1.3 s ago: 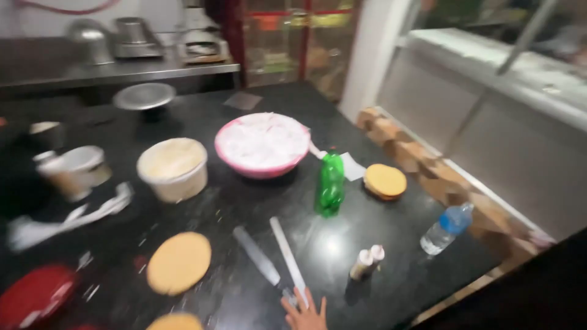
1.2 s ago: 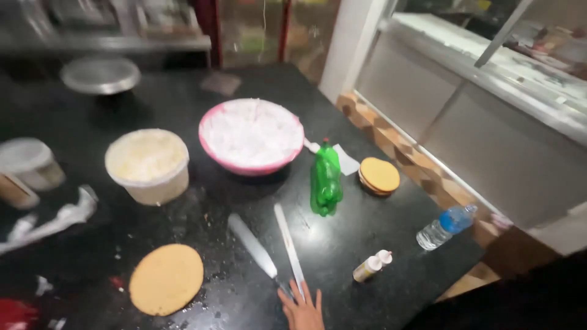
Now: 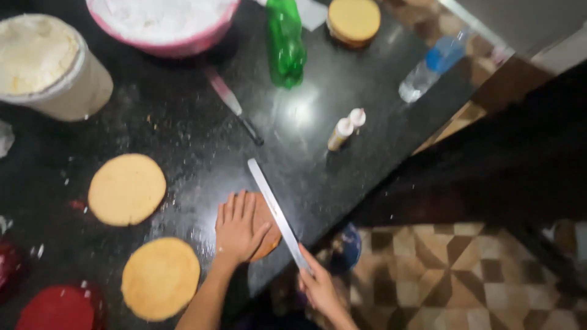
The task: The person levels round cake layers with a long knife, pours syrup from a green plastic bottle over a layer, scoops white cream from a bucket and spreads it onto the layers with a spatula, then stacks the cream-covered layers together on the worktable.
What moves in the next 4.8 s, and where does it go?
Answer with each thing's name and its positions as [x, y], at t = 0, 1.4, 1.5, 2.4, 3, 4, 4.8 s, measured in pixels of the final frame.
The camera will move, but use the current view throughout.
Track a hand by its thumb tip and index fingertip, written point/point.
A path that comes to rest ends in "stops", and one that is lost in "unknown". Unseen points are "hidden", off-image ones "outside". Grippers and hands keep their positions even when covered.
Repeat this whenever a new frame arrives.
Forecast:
long cake knife: [281, 220] [279, 280] [277, 283] [271, 322] [265, 319] [296, 219] [278, 204]
orange-brown cake layer: [252, 229] [258, 224] [258, 223] [256, 225] [241, 220] [256, 229] [252, 225]
left hand: [267, 226]/[251, 197] [266, 218]/[237, 195] [266, 217]/[238, 194] [254, 208]/[241, 192] [273, 224]/[266, 231] [260, 216]/[242, 198] [253, 216]/[232, 198]
right hand: [302, 272]/[303, 247] [295, 312]/[291, 283] [295, 319]/[291, 289] outside outside [315, 271]/[314, 246] [304, 256]/[302, 231]

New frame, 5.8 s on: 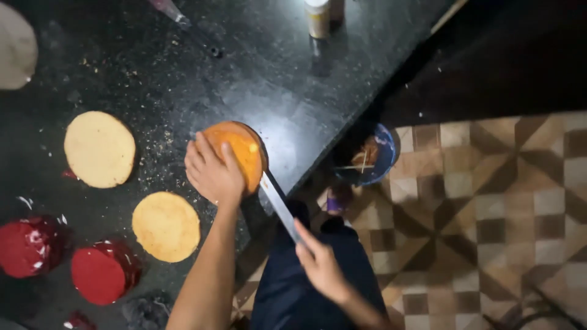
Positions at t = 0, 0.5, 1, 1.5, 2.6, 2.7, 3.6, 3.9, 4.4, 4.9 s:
long cake knife: [277, 200] [285, 177] [273, 181] [274, 159] [274, 200] [276, 189] [291, 129] [299, 199] [263, 224] [302, 197]
orange-brown cake layer: [232, 158] [248, 158] [240, 155] [234, 138] [234, 141] [235, 133] [259, 144] [263, 142] [257, 140] [175, 92]
left hand: [230, 145]/[202, 130] [255, 150]/[230, 121] [243, 140]/[213, 123] [234, 142]/[197, 138] [234, 136]/[192, 133] [236, 139]/[195, 135] [265, 141]/[224, 119] [268, 127]/[234, 105] [261, 126]/[220, 105] [178, 117]/[151, 118]
right hand: [298, 246]/[298, 218] [310, 229]/[305, 200] [290, 213]/[284, 185] [294, 208]/[290, 179] [295, 243]/[293, 215] [298, 243]/[298, 214] [321, 188]/[316, 160] [324, 241]/[323, 214] [308, 258]/[299, 232] [339, 259]/[334, 233]

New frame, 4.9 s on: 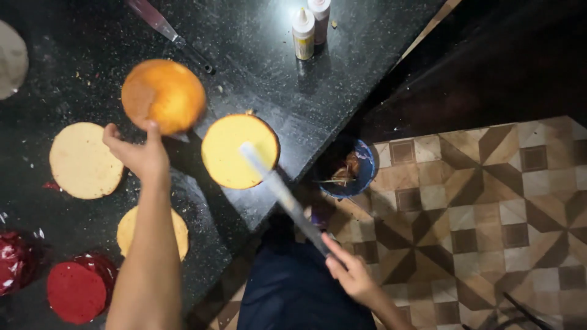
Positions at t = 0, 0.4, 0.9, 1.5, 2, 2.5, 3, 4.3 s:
long cake knife: [289, 202] [294, 151] [292, 142] [284, 157] [291, 153] [294, 180] [304, 166] [270, 179]
orange-brown cake layer: [163, 96] [167, 73] stops
yellow sponge cake layers: [239, 151] [247, 157] [250, 152] [250, 153] [251, 155] [261, 151] [261, 144] [239, 139]
left hand: [165, 122]/[138, 123] [258, 147]/[236, 119] [277, 150]/[252, 118] [267, 143]/[239, 122] [261, 149]/[225, 132] [274, 136]/[247, 112] [263, 143]/[226, 134] [242, 138]/[207, 132]
right hand: [326, 263]/[320, 237] [314, 210]/[316, 184] [309, 204]/[313, 176] [301, 213]/[303, 185] [316, 205]/[316, 176] [309, 226]/[311, 198] [317, 219]/[319, 191] [288, 213]/[281, 186]

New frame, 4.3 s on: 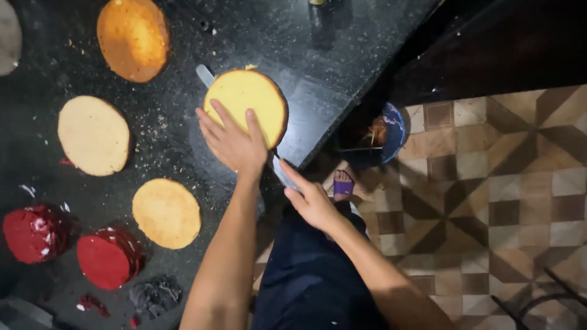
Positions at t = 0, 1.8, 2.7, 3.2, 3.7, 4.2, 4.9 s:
long cake knife: [275, 159] hidden outside stops
orange-brown cake layer: [133, 39] [251, 46] [271, 134] [273, 119] [231, 127] [227, 121] [150, 25]
yellow sponge cake layers: [246, 110] [199, 10] [268, 105] [156, 11] outside stops
left hand: [249, 110]/[210, 99] [250, 84]/[256, 59] [242, 140]/[250, 141] [260, 131]/[253, 135] [244, 166]/[244, 147] [234, 156]/[222, 129] [104, 8]/[119, 30]

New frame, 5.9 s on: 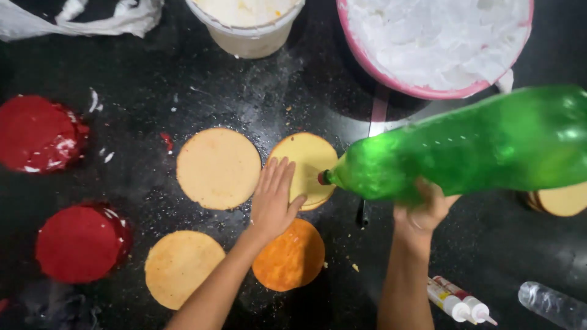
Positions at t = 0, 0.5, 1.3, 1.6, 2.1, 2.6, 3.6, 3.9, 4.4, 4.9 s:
green plastic bottle: [463, 147] [471, 120] [471, 107] [479, 192] [425, 149] [398, 166] [417, 125] [409, 110] outside [415, 116]
left hand: [304, 191]/[292, 163] [333, 168]/[317, 127] [331, 200]/[314, 155] [301, 258]/[302, 214] [311, 217]/[301, 176] [290, 268]/[293, 224] [273, 260]/[266, 213] [274, 259]/[270, 212] [272, 257]/[270, 214] [273, 253]/[269, 213]
right hand: [425, 180]/[444, 152] [458, 145]/[502, 115] [470, 133]/[510, 96] [466, 200]/[491, 170] [384, 180]/[417, 150] [367, 187]/[397, 159] [372, 156]/[412, 130] [365, 143]/[401, 112] [409, 27]/outside [376, 153]/[410, 114]

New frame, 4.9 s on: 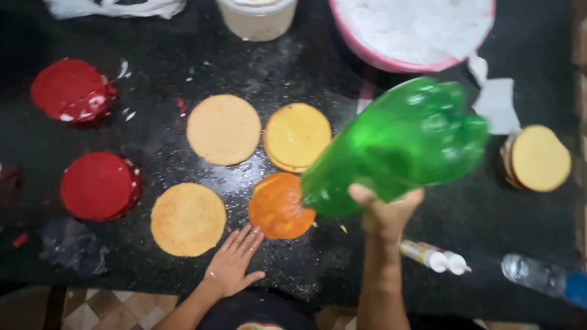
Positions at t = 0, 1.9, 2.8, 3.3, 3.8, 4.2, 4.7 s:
black-handled icing spatula: [365, 97] hidden [240, 39] [252, 57] [238, 135] [224, 127] [229, 135]
green plastic bottle: [396, 148] [364, 175] [302, 127] stops
white cream bucket: [257, 16] outside outside outside outside outside outside
left hand: [263, 277]/[261, 235] outside outside [168, 16]/[146, 9] [150, 21]/[130, 13] [152, 26]/[132, 20] [163, 46]/[142, 39]
right hand: [362, 180]/[393, 147] [364, 193]/[359, 161] [259, 93]/[262, 71] [294, 116]/[273, 77] [276, 159]/[275, 147] [277, 170]/[261, 143] [245, 171]/[244, 157]

